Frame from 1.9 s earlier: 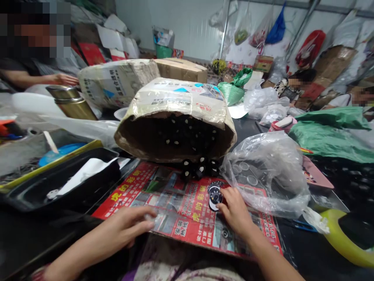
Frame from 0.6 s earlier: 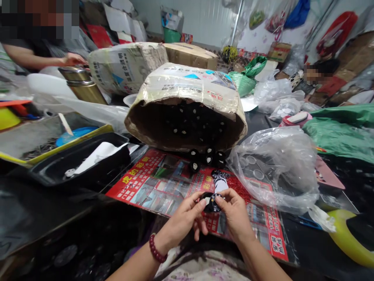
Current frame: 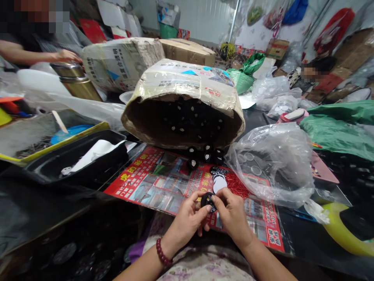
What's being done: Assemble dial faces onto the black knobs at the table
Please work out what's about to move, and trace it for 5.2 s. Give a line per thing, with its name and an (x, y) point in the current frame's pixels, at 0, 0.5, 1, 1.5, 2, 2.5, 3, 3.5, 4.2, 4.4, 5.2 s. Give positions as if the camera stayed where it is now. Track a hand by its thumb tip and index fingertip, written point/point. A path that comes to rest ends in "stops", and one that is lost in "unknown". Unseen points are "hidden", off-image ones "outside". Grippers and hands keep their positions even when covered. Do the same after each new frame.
black round knob: (207, 202) (208, 207) (204, 198) (205, 192) (208, 195) (208, 195) (207, 193) (211, 197) (208, 196) stops
black numbered dial face: (209, 202) (209, 206) (204, 197) (205, 190) (208, 193) (208, 193) (207, 191) (208, 193) stops
left hand: (213, 204)/(211, 196) (208, 203)/(208, 198) (204, 195)/(204, 197) (205, 192)/(207, 194) (212, 197)/(211, 189) (211, 195)/(210, 189) (209, 191)/(210, 188) (211, 191)/(214, 196) (215, 194)/(211, 193) stops
right hand: (214, 196)/(215, 203) (218, 212)/(214, 202) (236, 202)/(233, 206) (215, 204)/(216, 207) (214, 197)/(211, 202) (209, 197)/(214, 185) (208, 195)/(213, 187) (214, 196)/(211, 204) (261, 171)/(258, 173) (260, 173)/(258, 171) (271, 190)/(265, 185)

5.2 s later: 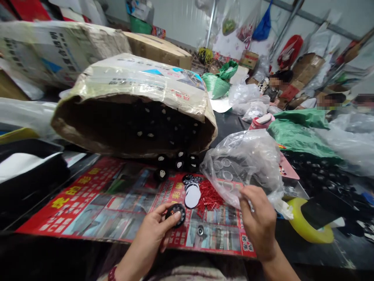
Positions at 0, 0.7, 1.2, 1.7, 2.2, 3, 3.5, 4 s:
black round knob: (175, 215) (181, 227) (181, 229) (180, 236) hidden hidden hidden hidden
black round knob: (161, 174) (161, 174) (161, 174) (161, 174) (161, 174) (168, 204) (179, 219) (180, 229)
black numbered dial face: hidden hidden hidden hidden hidden (179, 204) (183, 215) (180, 227)
clear round plastic cover: hidden (180, 223) (180, 226) (180, 233) hidden hidden hidden hidden
left hand: (181, 211)/(179, 206) (183, 219)/(187, 219) (185, 230)/(187, 217) (182, 241)/(189, 226) unknown
right hand: (240, 199)/(234, 195) (183, 240)/(180, 213) (188, 228)/(181, 213) (182, 235)/(177, 225) (197, 200)/(193, 194) (187, 210)/(180, 206) (192, 206)/(188, 202) (186, 225)/(179, 222)

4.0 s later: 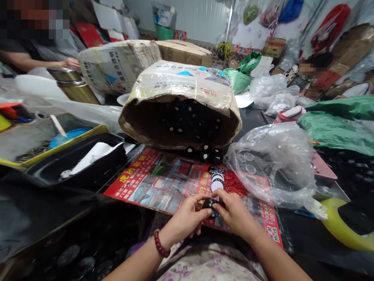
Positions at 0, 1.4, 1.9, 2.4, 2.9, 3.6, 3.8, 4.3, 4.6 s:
black round knob: (210, 207) (200, 194) (204, 194) (192, 183) (196, 189) (206, 194) stops
black numbered dial face: (210, 205) (200, 193) (204, 193) (192, 183) (196, 187) (206, 193) stops
left hand: (213, 208)/(214, 199) (201, 191)/(202, 192) (204, 191)/(207, 190) (192, 184)/(193, 184) (196, 188)/(197, 188) (209, 197)/(207, 187) (211, 199)/(210, 188) (211, 199)/(211, 191) (210, 195)/(211, 191)
right hand: (215, 204)/(210, 201) (236, 191)/(235, 197) (215, 204)/(214, 210) (224, 201)/(220, 204) (220, 197)/(215, 194) (216, 198)/(212, 200) (213, 198)/(208, 200) (211, 200)/(217, 188) (210, 197)/(215, 193)

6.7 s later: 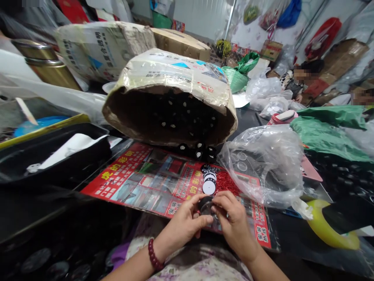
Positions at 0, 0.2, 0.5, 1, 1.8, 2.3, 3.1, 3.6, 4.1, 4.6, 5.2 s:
black round knob: (206, 207) (206, 210) (201, 214) hidden hidden hidden hidden hidden hidden hidden hidden
black round knob: (183, 148) (183, 148) (183, 148) (183, 148) (187, 174) (191, 186) (197, 203) (198, 207) (197, 207) (191, 203) (199, 197)
black numbered dial face: hidden hidden hidden hidden hidden (209, 198) (207, 203) (200, 205) (197, 206) (192, 202) (199, 196)
clear round plastic cover: (207, 206) (206, 208) (201, 212) hidden hidden hidden hidden hidden hidden hidden hidden
left hand: (215, 216)/(213, 202) (211, 217)/(213, 204) (205, 223)/(210, 214) (160, 181)/(161, 173) (184, 171)/(185, 173) (189, 186)/(192, 187) (200, 201)/(202, 195) (204, 212)/(203, 202) (197, 205)/(199, 198) (192, 199)/(193, 199) (198, 193)/(200, 197)
right hand: (216, 205)/(211, 205) (212, 209)/(208, 200) (206, 217)/(202, 209) (207, 195)/(206, 191) (219, 189)/(212, 185) (212, 204)/(207, 205) (211, 197)/(211, 203) (204, 204)/(211, 212) (218, 205)/(221, 214) (231, 194)/(229, 198) (231, 192)/(231, 191)

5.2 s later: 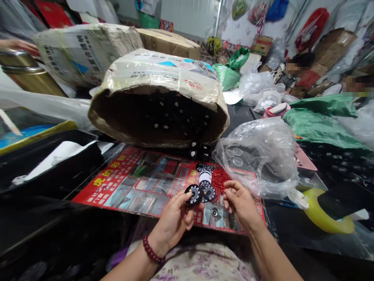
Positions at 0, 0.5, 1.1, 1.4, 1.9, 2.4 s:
black round knob: (193, 195) (190, 195) (196, 196) (196, 197) (198, 197) (200, 191)
left hand: (192, 192)/(195, 196) (190, 192)/(194, 198) (199, 199)/(200, 192) (199, 200)/(199, 192) (199, 195)/(200, 191) (199, 190)/(200, 205)
right hand: (225, 188)/(226, 187) (198, 208)/(200, 211) (202, 200)/(197, 203) (200, 202)/(205, 192) (202, 200)/(199, 196) (202, 194)/(199, 200)

